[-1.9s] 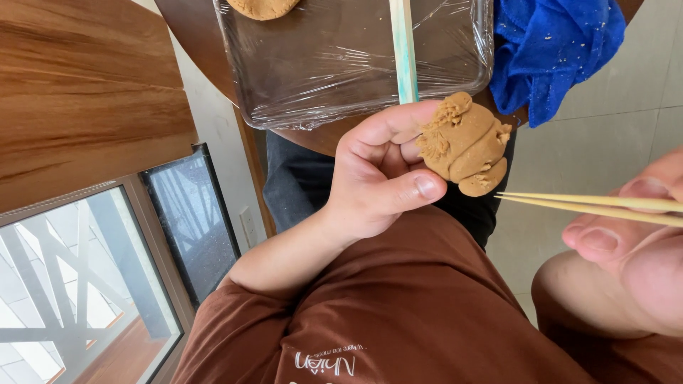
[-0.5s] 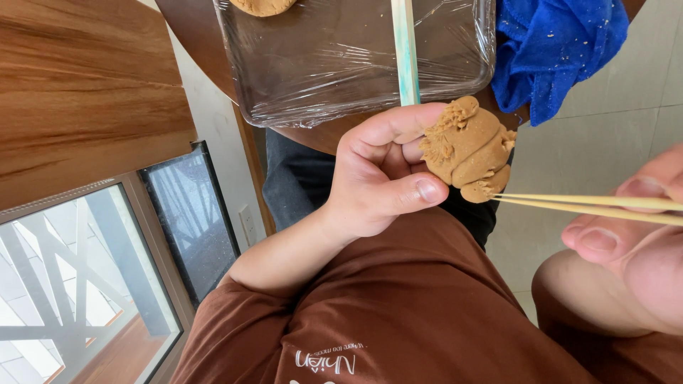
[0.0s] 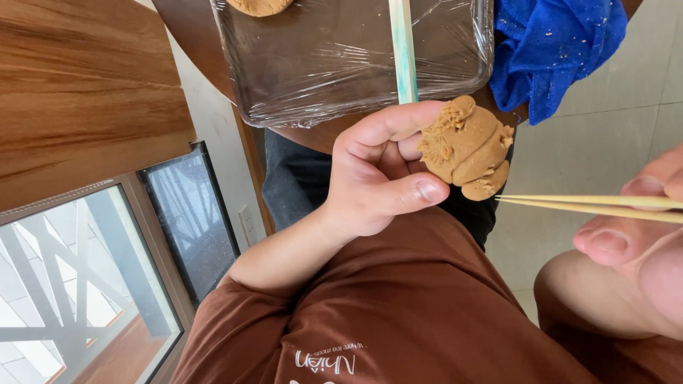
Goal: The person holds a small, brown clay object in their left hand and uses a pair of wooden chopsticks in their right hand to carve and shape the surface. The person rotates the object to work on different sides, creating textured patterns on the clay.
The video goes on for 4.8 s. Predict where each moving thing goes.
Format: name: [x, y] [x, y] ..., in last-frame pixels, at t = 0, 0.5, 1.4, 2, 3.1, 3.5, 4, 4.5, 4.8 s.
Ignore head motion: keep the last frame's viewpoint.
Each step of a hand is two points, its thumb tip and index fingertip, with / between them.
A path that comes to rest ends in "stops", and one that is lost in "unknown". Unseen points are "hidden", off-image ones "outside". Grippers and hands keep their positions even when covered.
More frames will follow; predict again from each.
small brown clay figure: [466, 147] [467, 148] [469, 150] [472, 153] [468, 137] [465, 118] [464, 108] [482, 120] [479, 191]
pair of wooden chopsticks: [610, 206] [608, 202] [605, 204] [613, 205] outside outside outside outside [635, 258]
left hand: [436, 191]/[438, 110] [438, 193]/[439, 109] [436, 194]/[440, 110] [443, 198]/[447, 113] [440, 182]/[439, 102] [441, 157]/[441, 91] [440, 149]/[445, 89] [451, 156]/[467, 106] [446, 216]/[469, 182]
right hand: [585, 237]/[641, 221] [568, 232]/[646, 183] [561, 230]/[636, 211] [570, 242]/[661, 188] unknown

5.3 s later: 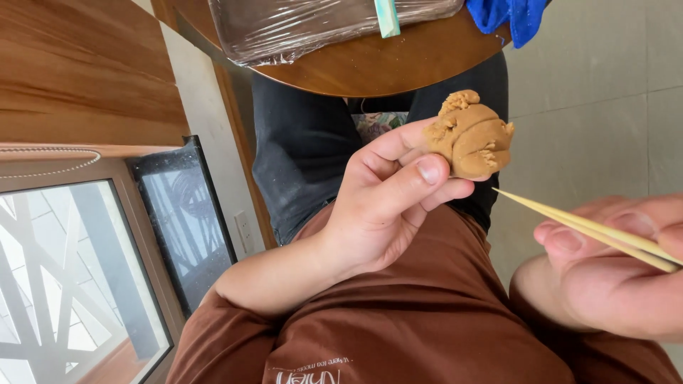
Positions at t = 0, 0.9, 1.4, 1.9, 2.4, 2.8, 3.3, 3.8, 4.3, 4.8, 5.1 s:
small brown clay figure: [471, 137] [469, 146] [468, 147] [471, 151] [461, 143] [460, 140] [460, 140] [459, 141] [461, 148] stops
pair of wooden chopsticks: [603, 234] [602, 225] [601, 226] [603, 226] [607, 221] [599, 207] [599, 207] [595, 205] [594, 211] stops
left hand: [440, 168]/[458, 126] [437, 181]/[458, 130] [438, 181]/[456, 131] [438, 184]/[460, 135] [433, 179]/[449, 127] [435, 179]/[445, 121] [434, 179]/[442, 122] [433, 179]/[441, 121] [434, 185]/[444, 127] [436, 189]/[448, 129] [435, 187]/[441, 127]
right hand: outside/[617, 249] outside/[634, 236] outside/[652, 217] outside/[645, 231] [569, 217]/[672, 206] [575, 192]/[653, 204] [577, 175]/[646, 201] [569, 169]/[643, 205] [547, 185]/[636, 208] [543, 186]/[633, 210] [553, 183]/[635, 207]

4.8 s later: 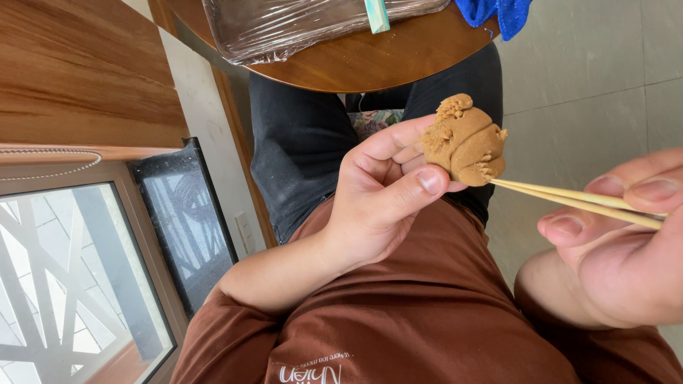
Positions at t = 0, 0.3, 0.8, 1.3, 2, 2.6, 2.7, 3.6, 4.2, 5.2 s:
small brown clay figure: [464, 141] [462, 139] [461, 138] [462, 137] [448, 126] [431, 100] [431, 96] [473, 107] [475, 111] [474, 117]
pair of wooden chopsticks: [596, 204] [598, 203] [600, 205] [605, 205] [664, 88] [645, 20] [651, 27] [597, 184] stops
left hand: [438, 179]/[449, 121] [437, 177]/[442, 119] [440, 180]/[439, 117] [442, 180]/[439, 117] [428, 166]/[421, 106] [404, 130]/[427, 102] [404, 122]/[431, 99] [443, 130]/[466, 125] [442, 136]/[474, 123] [442, 141]/[474, 122]
right hand: [545, 179]/[635, 201] [554, 175]/[637, 197] [561, 170]/[639, 197] [571, 191]/[654, 198] outside outside outside/[634, 10] outside/[664, 183] outside/[657, 186] outside/[655, 184]

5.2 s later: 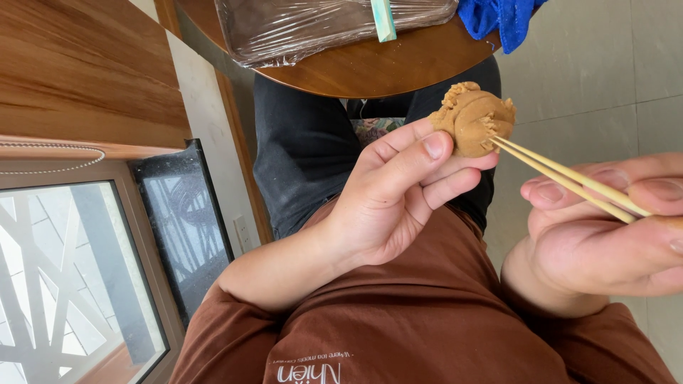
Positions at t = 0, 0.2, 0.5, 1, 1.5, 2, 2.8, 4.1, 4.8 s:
small brown clay figure: [474, 119] [474, 119] [467, 114] [469, 116] [469, 115] [474, 120] [473, 124] [435, 94] [428, 52]
pair of wooden chopsticks: [585, 187] [588, 191] [589, 193] [584, 182] [583, 183] [586, 190] [592, 195] [631, 24] [555, 75]
left hand: [443, 142]/[473, 125] [442, 143]/[472, 124] [437, 136]/[467, 127] [441, 142]/[468, 121] [441, 144]/[467, 122] [445, 150]/[470, 120] [444, 163]/[454, 112] [428, 140]/[403, 75] [410, 96]/[413, 45]
right hand: outside/[643, 186] outside/[633, 206] outside/[637, 203] outside/[626, 191] outside/[621, 189] outside/[628, 204] [639, 152]/[641, 224] outside/[607, 8] [552, 31]/[544, 30]

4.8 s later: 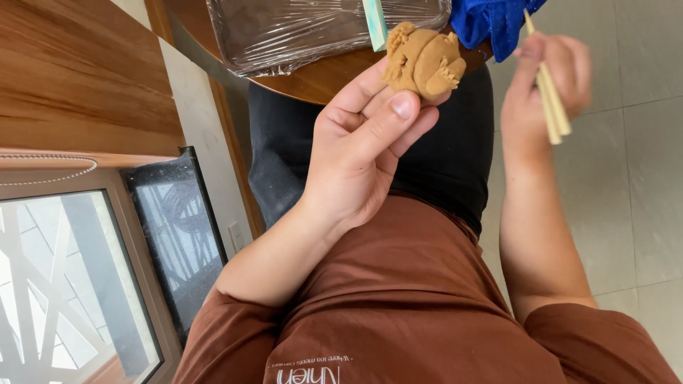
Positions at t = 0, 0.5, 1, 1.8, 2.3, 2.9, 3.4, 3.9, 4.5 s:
small brown clay figure: [424, 62] [462, 73] [477, 101] [475, 103] [474, 104] [476, 107] [478, 105] [484, 109] [485, 110]
pair of wooden chopsticks: [545, 82] [661, 114] [607, 171] [589, 169] [583, 167] [590, 171] [589, 176] [594, 168] [591, 170]
left hand: [406, 105]/[409, 55] [424, 103]/[431, 118] [440, 121]/[457, 123] [439, 123]/[457, 125] [439, 123]/[453, 126] [439, 126]/[459, 124] [443, 129]/[454, 133] [448, 132]/[474, 126] [448, 135]/[478, 124]
right hand: [542, 40]/[534, 39] outside/[651, 179] outside/[607, 208] outside/[628, 196] outside/[636, 184] outside/[621, 206] outside/[644, 189] outside/[645, 187] outside/[645, 186]

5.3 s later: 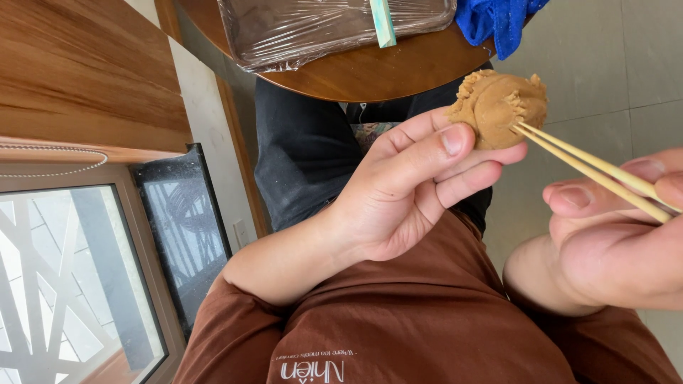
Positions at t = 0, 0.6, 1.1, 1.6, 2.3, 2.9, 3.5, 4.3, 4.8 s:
pair of wooden chopsticks: [605, 174] [614, 178] [617, 179] [621, 187] [608, 180] [609, 181] [617, 188] [604, 174] [608, 177]
right hand: outside/[648, 198] outside/[661, 195] outside/[622, 220] outside/[596, 213] outside/[586, 204] outside/[595, 210] outside/[611, 217] outside/[655, 195] outside/[646, 207]

